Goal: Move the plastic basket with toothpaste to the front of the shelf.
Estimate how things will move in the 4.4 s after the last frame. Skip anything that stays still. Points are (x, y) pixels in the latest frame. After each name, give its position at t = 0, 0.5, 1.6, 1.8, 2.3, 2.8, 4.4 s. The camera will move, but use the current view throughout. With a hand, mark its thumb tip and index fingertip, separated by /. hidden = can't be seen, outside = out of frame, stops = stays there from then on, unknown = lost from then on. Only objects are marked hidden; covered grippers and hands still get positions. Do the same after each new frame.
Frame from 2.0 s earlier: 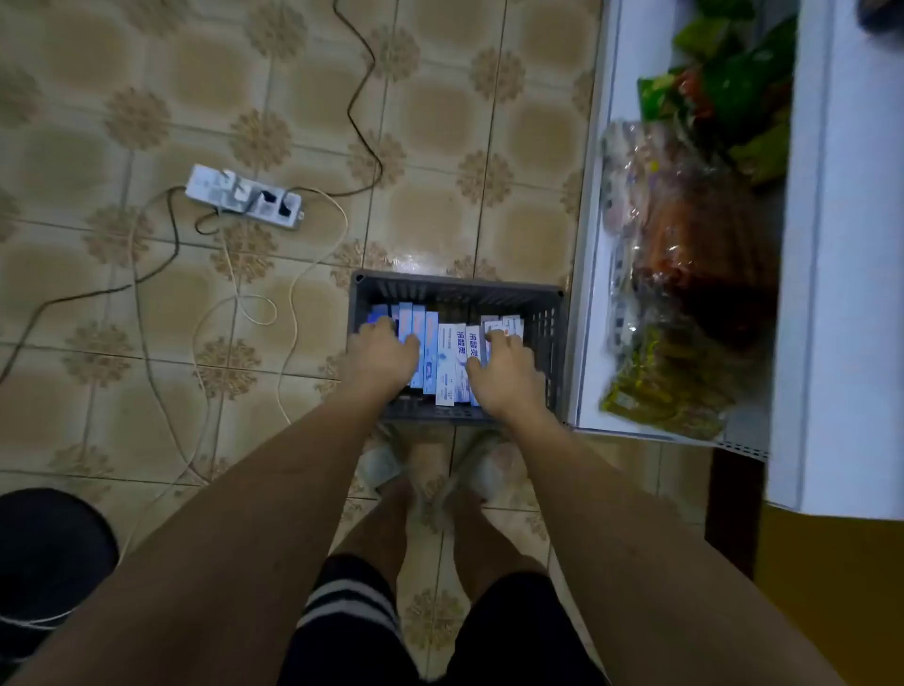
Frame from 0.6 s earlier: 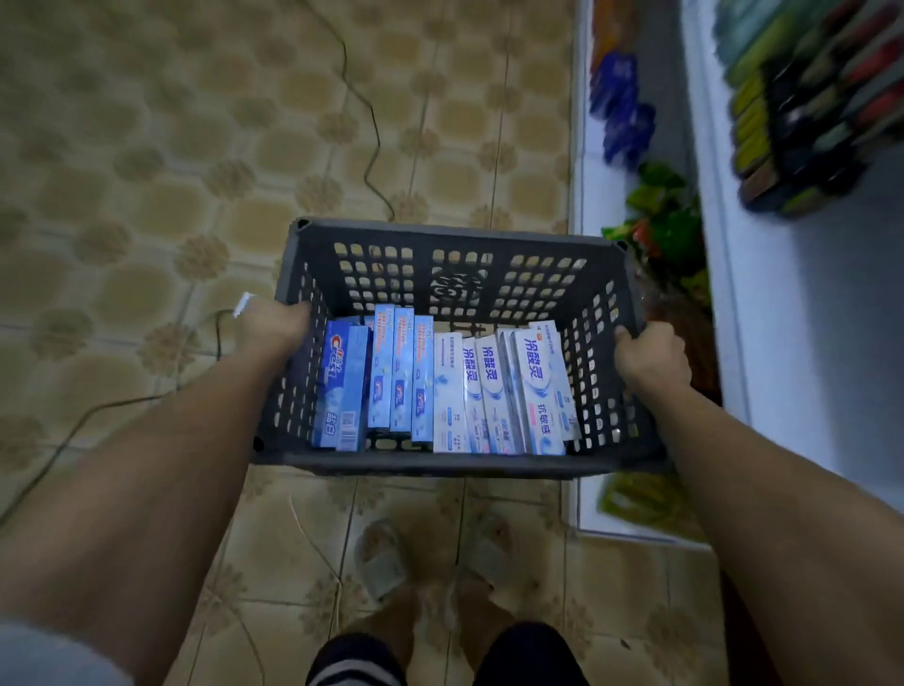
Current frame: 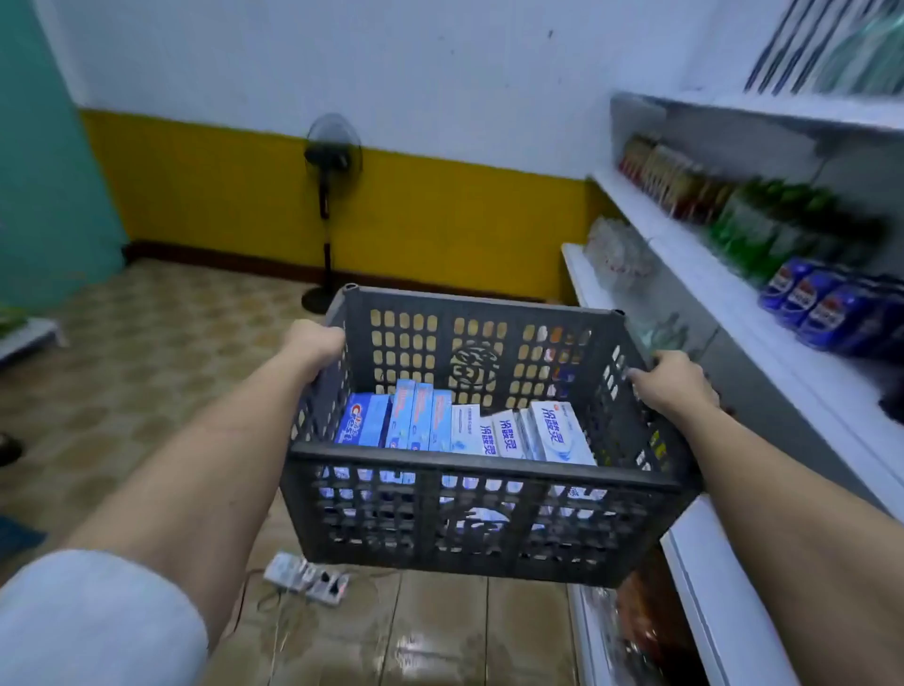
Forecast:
dark gray plastic basket: (483, 431) (494, 375) (485, 261) (487, 257) (490, 234) (487, 237) (513, 358)
left hand: (338, 336)/(329, 352) (378, 283)/(367, 297) (422, 211)/(414, 221) (431, 209)/(422, 222) (442, 199)/(434, 209) (456, 205)/(448, 213) (516, 329)/(514, 333)
right hand: (626, 367)/(641, 374) (619, 315)/(630, 324) (557, 236)/(562, 241) (552, 232)/(556, 236) (544, 213)/(547, 218) (532, 233)/(534, 239) (519, 366)/(520, 372)

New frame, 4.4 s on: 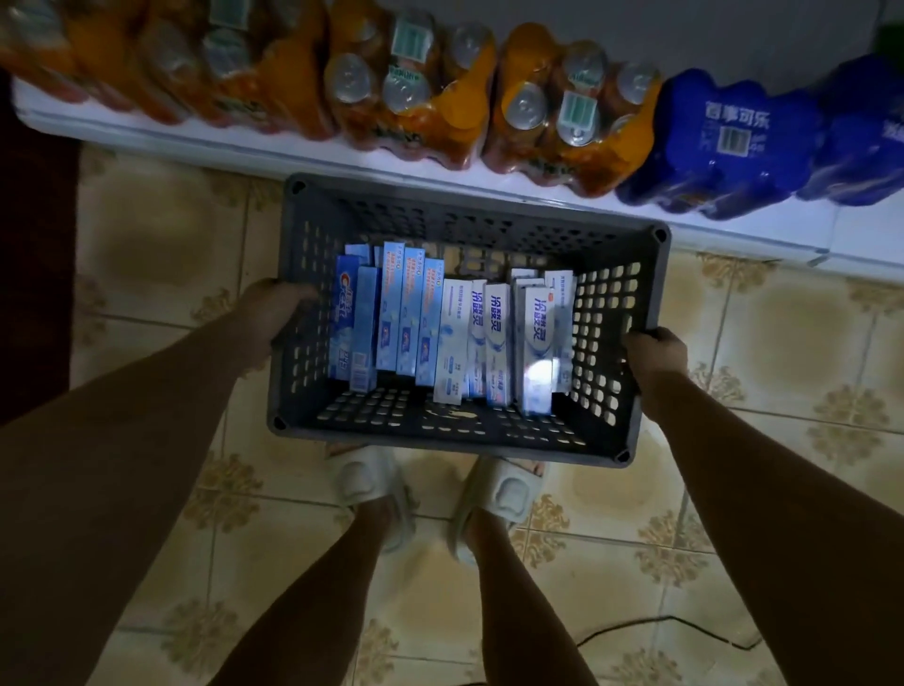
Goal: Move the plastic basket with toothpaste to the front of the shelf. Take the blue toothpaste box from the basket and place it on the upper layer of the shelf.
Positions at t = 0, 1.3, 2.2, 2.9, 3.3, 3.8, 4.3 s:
blue Crest toothpaste box: (410, 311) (410, 311) (406, 338) (378, 309) (364, 369) hidden hidden
blue Crest toothpaste box: (429, 321) (429, 321) (429, 339) (449, 325) (460, 361) hidden hidden
left hand: (323, 293)/(316, 297) (406, 282)/(414, 236) (417, 305)/(409, 286) (426, 275)/(398, 266) (373, 284)/(415, 325) unknown
right hand: (627, 342)/(625, 335) (441, 271)/(444, 257) (412, 328)/(443, 297) (450, 313)/(440, 308) (471, 328)/(430, 337) unknown

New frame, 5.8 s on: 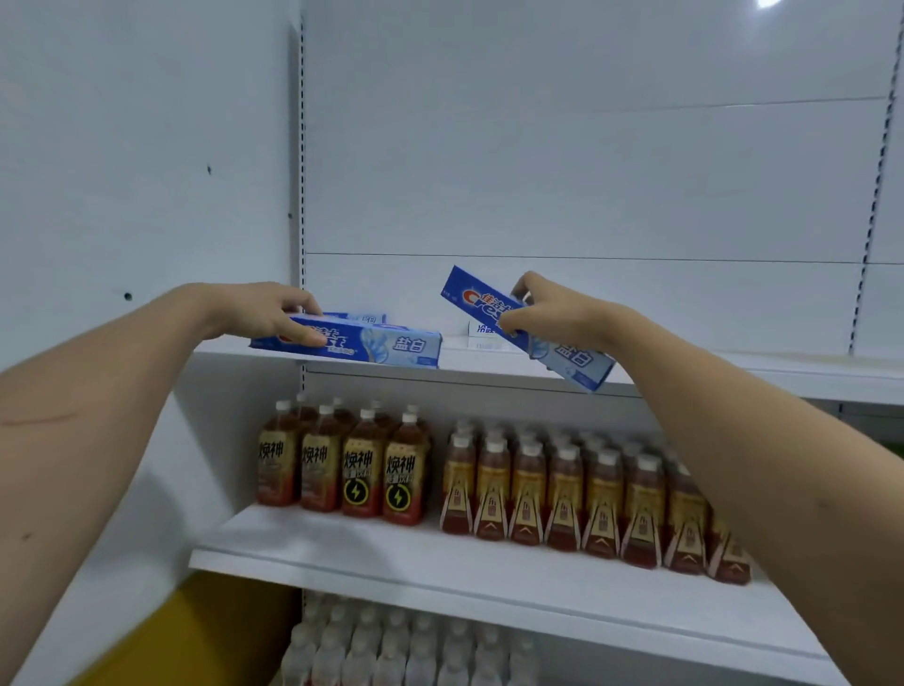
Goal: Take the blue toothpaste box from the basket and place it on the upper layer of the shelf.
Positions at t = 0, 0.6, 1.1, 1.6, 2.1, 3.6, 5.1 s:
blue Crest toothpaste box: (347, 341) (352, 310) (314, 313) (323, 318) stops
blue Crest toothpaste box: (527, 328) (486, 310) (417, 299) (424, 325) (417, 321) stops
left hand: (336, 340)/(326, 330) (338, 306)/(333, 299) (303, 313)/(306, 301) (310, 325)/(319, 319) (336, 310)/(330, 302) (353, 562)/(379, 565) outside
right hand: (502, 329)/(513, 309) (470, 309)/(473, 291) (412, 304)/(410, 290) (426, 328)/(420, 318) (415, 311)/(414, 298) (416, 558)/(412, 557) outside

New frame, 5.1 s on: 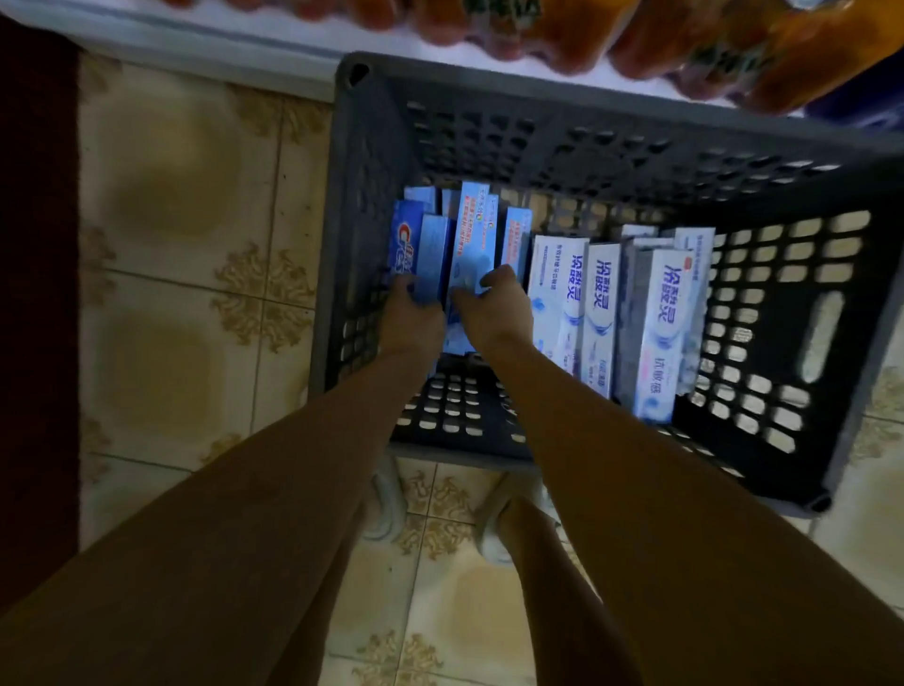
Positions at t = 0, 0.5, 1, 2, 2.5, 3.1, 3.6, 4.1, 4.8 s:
blue Crest toothpaste box: (477, 269) (500, 279) (512, 298) hidden hidden hidden hidden hidden hidden
left hand: (434, 295)/(426, 281) (449, 322)/(416, 290) (447, 311)/(419, 264) unknown
right hand: (453, 288)/(482, 283) (504, 293)/(498, 284) (527, 311)/(487, 308) unknown

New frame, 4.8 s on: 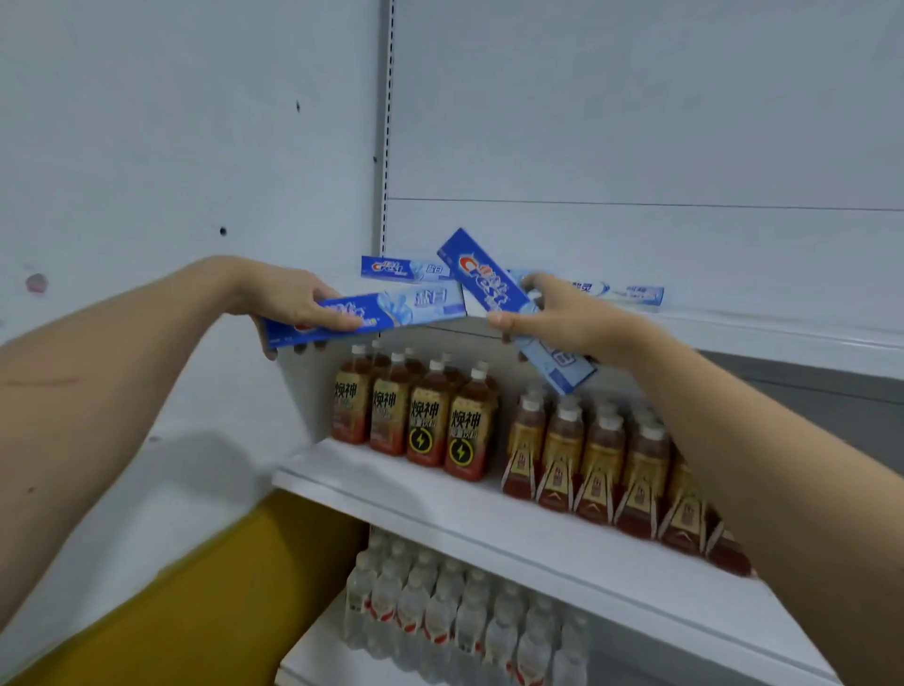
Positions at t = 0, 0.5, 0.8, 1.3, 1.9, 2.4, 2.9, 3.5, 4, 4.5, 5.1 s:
blue Crest toothpaste box: (366, 313) (371, 238) (380, 254) (393, 271) (394, 270) (394, 270) (394, 270) (394, 270) hidden hidden hidden
blue Crest toothpaste box: (517, 311) (517, 238) (505, 256) (500, 280) (500, 280) (500, 280) (500, 280) (500, 280) hidden hidden hidden
left hand: (362, 325)/(345, 332) (372, 239)/(363, 240) (377, 255)/(378, 247) (387, 273)/(391, 265) (411, 249)/(411, 244) (431, 189)/(433, 203) (454, 217)/(471, 236) (424, 483)/(456, 482) outside outside outside
right hand: (488, 309)/(507, 299) (493, 234)/(513, 228) (491, 264)/(495, 245) (500, 282)/(494, 273) (490, 271)/(490, 260) (511, 217)/(516, 231) (560, 224)/(537, 246) (496, 498)/(479, 489) outside outside outside

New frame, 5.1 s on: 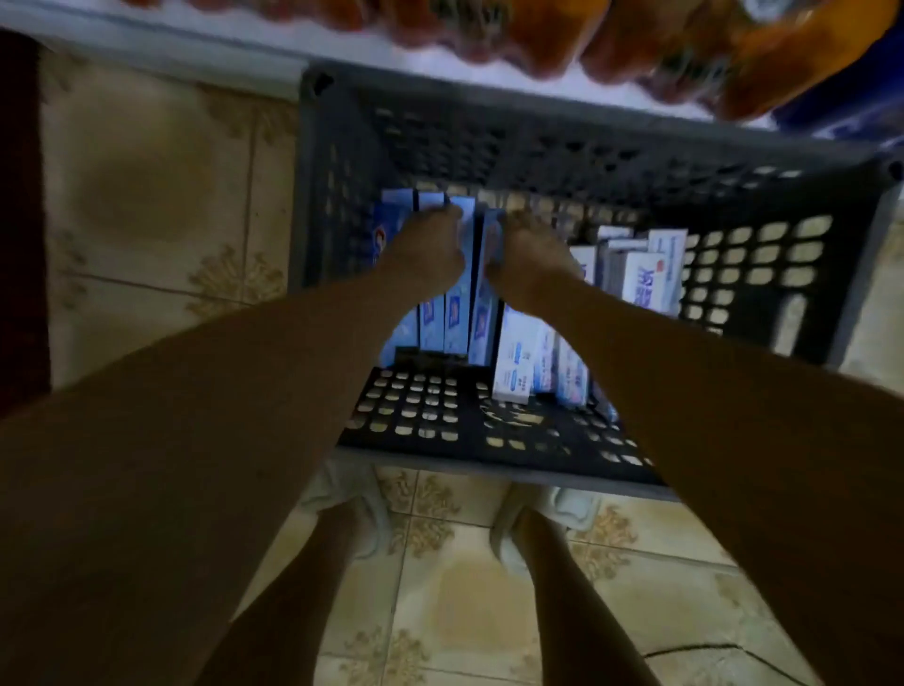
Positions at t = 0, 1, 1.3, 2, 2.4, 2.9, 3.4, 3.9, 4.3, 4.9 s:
blue Crest toothpaste box: (458, 290) (456, 305) (457, 310) (510, 359) (579, 332) hidden hidden hidden hidden hidden
blue Crest toothpaste box: (484, 293) (483, 306) (485, 311) (551, 365) (628, 312) hidden hidden hidden hidden hidden
left hand: (445, 247)/(454, 223) (465, 267)/(467, 228) (480, 318)/(482, 277) (508, 402)/(562, 356) (460, 380)/(546, 298) unknown
right hand: (493, 258)/(502, 217) (485, 232)/(484, 231) (497, 233)/(487, 238) (507, 323)/(503, 356) (592, 321)/(574, 290) unknown

